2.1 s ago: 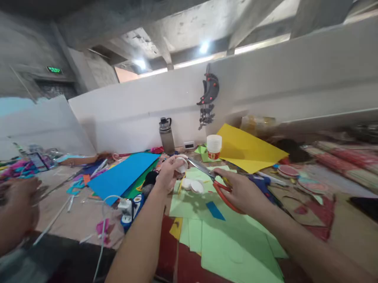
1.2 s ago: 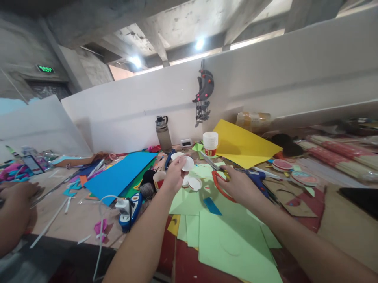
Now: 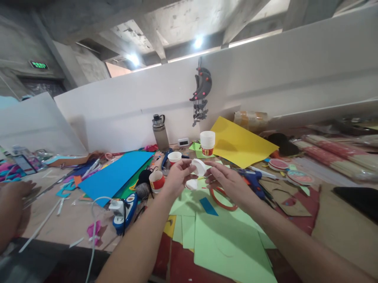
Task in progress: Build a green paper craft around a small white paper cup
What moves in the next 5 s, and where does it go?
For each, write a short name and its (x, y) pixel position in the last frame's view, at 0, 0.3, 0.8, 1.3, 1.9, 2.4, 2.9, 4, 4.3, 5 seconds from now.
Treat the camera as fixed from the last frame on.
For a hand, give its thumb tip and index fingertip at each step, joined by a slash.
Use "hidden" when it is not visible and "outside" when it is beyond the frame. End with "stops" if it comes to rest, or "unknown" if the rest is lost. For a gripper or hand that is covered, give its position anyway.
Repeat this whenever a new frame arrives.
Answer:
white paper cup bottom: (200, 167) (202, 172) (204, 172) (197, 172) (206, 169) (206, 168) (205, 169) (194, 162) (199, 162) (192, 163)
white paper cup bottom with red rim: (194, 185) (194, 185) (194, 185) (188, 172) (195, 166) (197, 167) (197, 169) (198, 167) (203, 167) (198, 162)
left hand: (197, 166)/(194, 162) (204, 171)/(201, 168) (188, 171)/(181, 175) (195, 173)/(190, 172) (200, 169)/(192, 169) (202, 173)/(195, 168) (204, 179)/(202, 156) (193, 164)/(199, 157) (197, 164)/(197, 156) (193, 162)/(194, 159)
right hand: (210, 168)/(202, 162) (207, 172)/(200, 159) (207, 173)/(203, 167) (198, 177)/(198, 166) (206, 177)/(207, 163) (206, 176)/(207, 160) (205, 177)/(205, 160) (209, 171)/(209, 156) (205, 172)/(205, 159) (208, 172)/(206, 164)

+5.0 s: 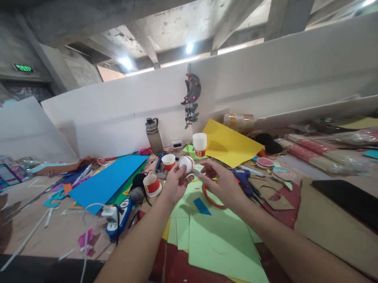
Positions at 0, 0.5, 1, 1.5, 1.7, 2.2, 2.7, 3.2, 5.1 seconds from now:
red and yellow handled scissors: (210, 195) (208, 186) (205, 172) (202, 186) stops
white paper cup bottom: (185, 165) (173, 160) (173, 161) (166, 160) (168, 160) (169, 160) (171, 158) stops
white paper cup bottom with red rim: (190, 164) (177, 160) (177, 162) (169, 164) (170, 163) (171, 163) stops
left hand: (186, 165)/(187, 161) (172, 159)/(173, 157) (172, 159)/(173, 156) (166, 159)/(166, 161) (166, 158)/(169, 158) (167, 156)/(171, 154) (173, 159)/(174, 157) (172, 159)/(172, 154) (170, 159)/(170, 157)
right hand: (201, 173)/(198, 166) (215, 189)/(214, 186) (202, 186)/(196, 165) (199, 193)/(201, 197) (198, 192)/(199, 196) (199, 191)/(201, 197) (199, 189)/(203, 195) (198, 192)/(204, 195) (196, 185)/(197, 193)

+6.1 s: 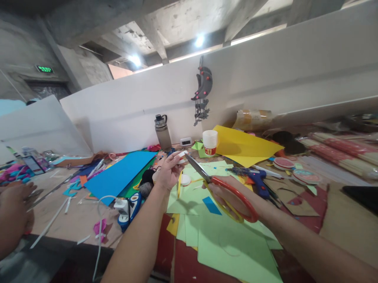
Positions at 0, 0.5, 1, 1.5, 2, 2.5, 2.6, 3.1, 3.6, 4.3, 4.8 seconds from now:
red and yellow handled scissors: (213, 182) (210, 185) (220, 174) (229, 164) (223, 168) (224, 169) (225, 167) (215, 176) (217, 176) (215, 184) (214, 184)
white paper cup bottom: (182, 154) (174, 152) (203, 175) (211, 166) (205, 176) (207, 180) (206, 178) (180, 160) (180, 155) stops
white paper cup bottom with red rim: (183, 159) (178, 156) (191, 168) (205, 182) (203, 186) stops
left hand: (179, 156)/(181, 152) (172, 152)/(171, 153) (207, 169)/(209, 173) (210, 187)/(209, 176) (209, 175)/(210, 172) (212, 180)/(211, 178) (209, 177)/(208, 175) (183, 158)/(182, 156) (182, 156)/(181, 153) (183, 158)/(184, 153) (184, 159)/(185, 152)

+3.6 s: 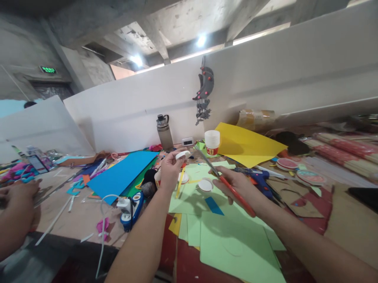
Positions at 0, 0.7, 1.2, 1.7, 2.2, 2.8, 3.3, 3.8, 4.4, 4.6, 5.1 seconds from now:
red and yellow handled scissors: (220, 176) (217, 184) (217, 183) (216, 183) (213, 185) (214, 183) (215, 183) (215, 183) (218, 180) (219, 176) (217, 179)
right hand: (213, 180)/(209, 171) (207, 187)/(212, 192) (207, 187)/(214, 193) (207, 187)/(213, 192) (204, 190)/(208, 191) (209, 184)/(211, 195) (209, 184)/(211, 196) (210, 183)/(215, 197) (209, 186)/(209, 187) (215, 179)/(210, 169) (219, 182)/(213, 170)

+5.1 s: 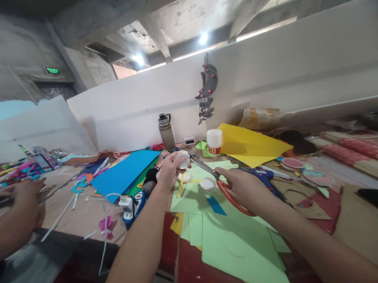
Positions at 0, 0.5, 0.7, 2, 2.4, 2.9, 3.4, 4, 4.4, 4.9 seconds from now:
red and yellow handled scissors: (219, 178) (219, 177) (219, 177) (220, 177) (221, 175) (227, 184) (233, 201) stops
white paper cup bottom: (182, 160) (185, 161) (184, 162) (185, 164) (182, 159) (198, 167) (210, 175) (210, 178) (209, 172) (212, 169)
left hand: (186, 157)/(186, 155) (189, 158)/(189, 157) (189, 158)/(190, 158) (189, 158)/(191, 160) (183, 156)/(186, 154) (203, 169)/(200, 167) (212, 179)/(211, 176) (214, 193)/(207, 181) (208, 182)/(207, 170) (215, 179)/(214, 162)
right hand: (221, 182)/(215, 170) (223, 179)/(215, 167) (223, 179)/(215, 168) (224, 180)/(217, 170) (224, 179)/(220, 170) (228, 188)/(231, 186) (213, 181)/(206, 168) (213, 183)/(208, 171) (212, 177)/(207, 166) (215, 173)/(211, 161)

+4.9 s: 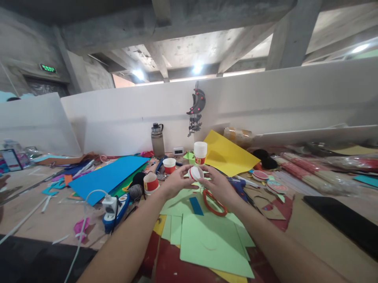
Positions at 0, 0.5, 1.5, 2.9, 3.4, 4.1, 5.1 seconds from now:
left hand: (198, 180)/(198, 167) (197, 175)/(202, 171) (200, 180)/(203, 170) (201, 181)/(204, 167) (201, 178)/(202, 163) (200, 178)/(204, 166) (196, 172)/(198, 168)
right hand: (199, 178)/(196, 167) (200, 178)/(196, 168) (201, 181)/(195, 169) (200, 180)/(197, 169) (203, 174)/(202, 164) (206, 171)/(205, 166) (199, 180)/(200, 169)

